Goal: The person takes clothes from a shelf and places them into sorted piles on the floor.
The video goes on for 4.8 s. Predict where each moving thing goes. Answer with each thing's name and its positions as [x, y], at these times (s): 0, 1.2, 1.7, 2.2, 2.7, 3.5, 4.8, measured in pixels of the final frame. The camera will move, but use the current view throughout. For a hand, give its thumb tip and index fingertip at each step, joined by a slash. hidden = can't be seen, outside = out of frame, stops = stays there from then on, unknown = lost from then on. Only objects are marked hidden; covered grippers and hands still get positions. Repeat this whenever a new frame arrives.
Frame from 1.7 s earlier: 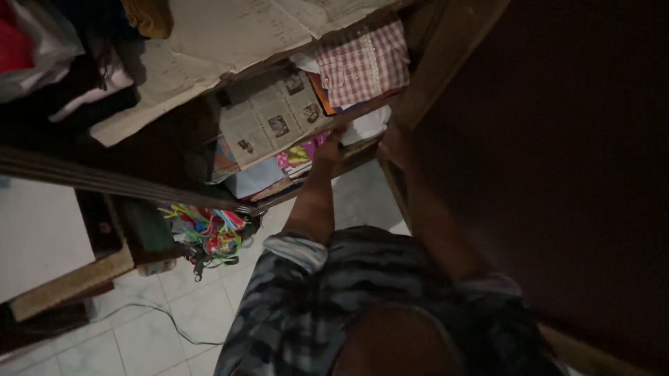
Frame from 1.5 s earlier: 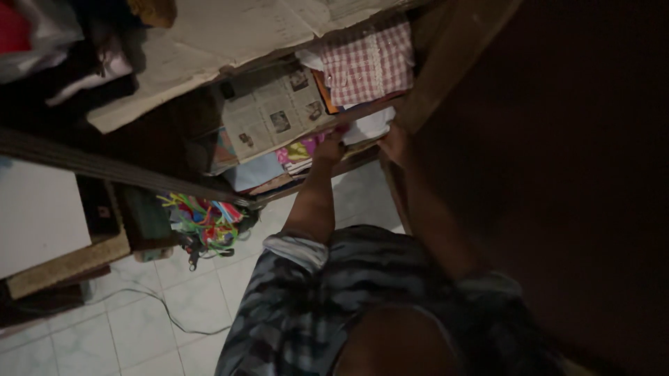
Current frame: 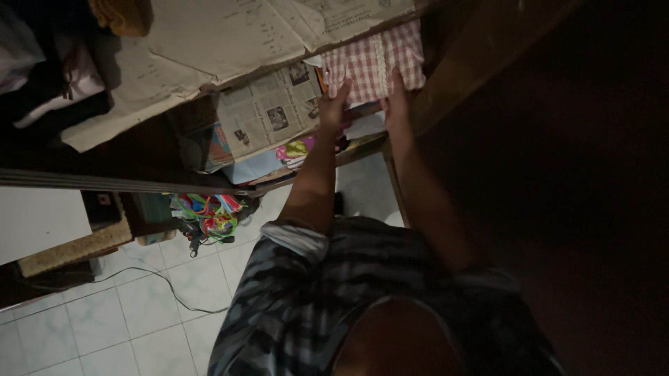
folded pink checkered shirt with lace trim: [372, 59] [367, 55] [348, 65] [346, 67] [347, 73] [351, 73] [352, 90]
left hand: [347, 81]/[343, 86] [333, 72]/[336, 64] [319, 86]/[316, 75] [319, 86]/[309, 81] [321, 77]/[311, 80] [333, 83]/[303, 81] [334, 118]/[315, 108]
right hand: [397, 69]/[394, 69] [394, 68]/[390, 61] [376, 91]/[375, 84] [385, 73]/[386, 71] [380, 70]/[380, 70] [371, 83]/[378, 83] [372, 113]/[382, 88]

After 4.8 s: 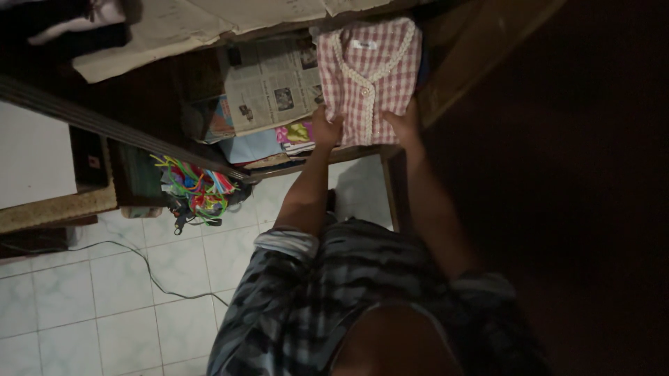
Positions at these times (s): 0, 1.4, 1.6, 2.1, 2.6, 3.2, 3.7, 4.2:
folded pink checkered shirt with lace trim: [368, 84] [361, 112] [361, 117] [351, 135] [319, 151] [301, 152] [270, 162] [234, 182]
left hand: [344, 112]/[327, 101] [339, 140]/[326, 124] [339, 147]/[326, 129] [330, 164]/[321, 147] [301, 182]/[291, 166] [288, 186]/[276, 174] [265, 197]/[250, 188] [238, 219]/[221, 211]
right hand: [383, 111]/[395, 89] [380, 136]/[394, 110] [377, 141]/[392, 113] [370, 160]/[382, 135] [344, 171]/[352, 149] [330, 170]/[334, 148] [302, 173]/[302, 151] [268, 186]/[262, 166]

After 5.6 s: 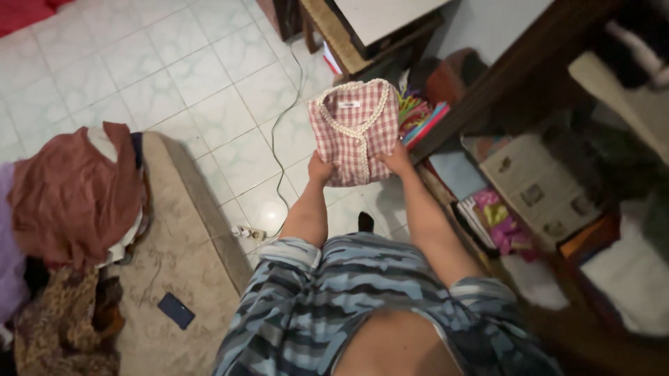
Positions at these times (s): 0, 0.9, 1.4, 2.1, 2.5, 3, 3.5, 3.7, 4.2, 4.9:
folded pink checkered shirt with lace trim: [355, 133] [324, 131] [314, 131] [294, 136] [270, 130] [255, 131] [244, 133] [238, 135] [224, 138] [217, 126]
left hand: [339, 163]/[326, 149] [321, 163]/[304, 156] [313, 164]/[296, 159] [293, 167]/[275, 162] [269, 163]/[253, 160] [255, 164]/[238, 161] [245, 166]/[228, 164] [240, 167]/[223, 165] [231, 171]/[212, 172] [224, 159]/[207, 159]
right hand: [377, 154]/[386, 133] [352, 142]/[354, 123] [342, 141]/[341, 121] [322, 143]/[321, 121] [299, 139]/[299, 117] [283, 139]/[283, 119] [273, 140]/[273, 119] [267, 141]/[264, 121] [253, 142]/[250, 122] [247, 128]/[244, 108]

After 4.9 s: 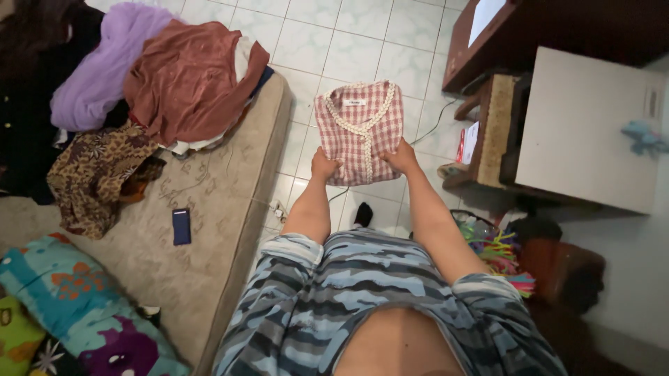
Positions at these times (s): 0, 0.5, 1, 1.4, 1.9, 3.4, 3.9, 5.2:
folded pink checkered shirt with lace trim: [360, 133] [363, 123] [367, 115] [370, 108] [369, 101] [342, 58] [328, 55] [319, 26]
left hand: [342, 161]/[328, 149] [348, 150]/[333, 140] [352, 144]/[337, 134] [355, 137]/[340, 126] [353, 132]/[338, 121] [323, 84]/[312, 73] [312, 83]/[300, 75] [309, 56]/[296, 51]
right hand: [380, 155]/[392, 136] [385, 142]/[394, 123] [389, 134]/[398, 114] [392, 127]/[399, 107] [392, 121]/[398, 101] [361, 81]/[370, 64] [349, 74]/[356, 56] [342, 37]/[345, 20]

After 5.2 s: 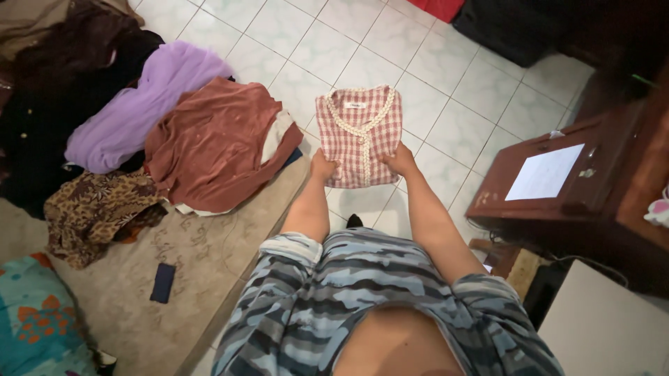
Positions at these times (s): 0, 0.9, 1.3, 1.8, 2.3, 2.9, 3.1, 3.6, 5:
folded pink checkered shirt with lace trim: [359, 137] [362, 119] [352, 93] [342, 77] [327, 77] [312, 75] [312, 75] [316, 72] [344, 83]
left hand: [340, 161]/[328, 150] [341, 143]/[331, 132] [331, 117]/[321, 106] [320, 101]/[309, 91] [309, 102]/[298, 93] [297, 102]/[286, 94] [297, 103]/[285, 96] [302, 99]/[291, 93] [322, 113]/[312, 102]
right hand: [378, 158]/[387, 140] [381, 139]/[389, 122] [372, 114]/[380, 98] [360, 98]/[368, 85] [346, 94]/[355, 81] [334, 90]/[339, 75] [333, 90]/[340, 76] [338, 85]/[343, 71] [366, 104]/[375, 85]

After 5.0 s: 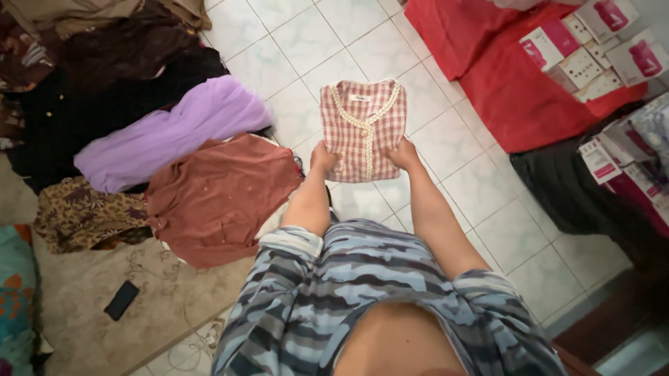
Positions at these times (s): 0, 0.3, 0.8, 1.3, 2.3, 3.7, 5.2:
folded pink checkered shirt with lace trim: [363, 131] [372, 134] [360, 133] [337, 131] [336, 100] [319, 86] [279, 59]
left hand: [341, 154]/[332, 144] [348, 156]/[339, 145] [337, 155]/[328, 143] [317, 155]/[306, 144] [321, 133]/[311, 127] [308, 119]/[297, 114] [268, 93]/[260, 90]
right hand: [382, 150]/[390, 135] [388, 154]/[398, 140] [380, 152]/[387, 139] [357, 147]/[363, 134] [362, 109]/[360, 94] [344, 91]/[344, 81] [303, 58]/[314, 53]

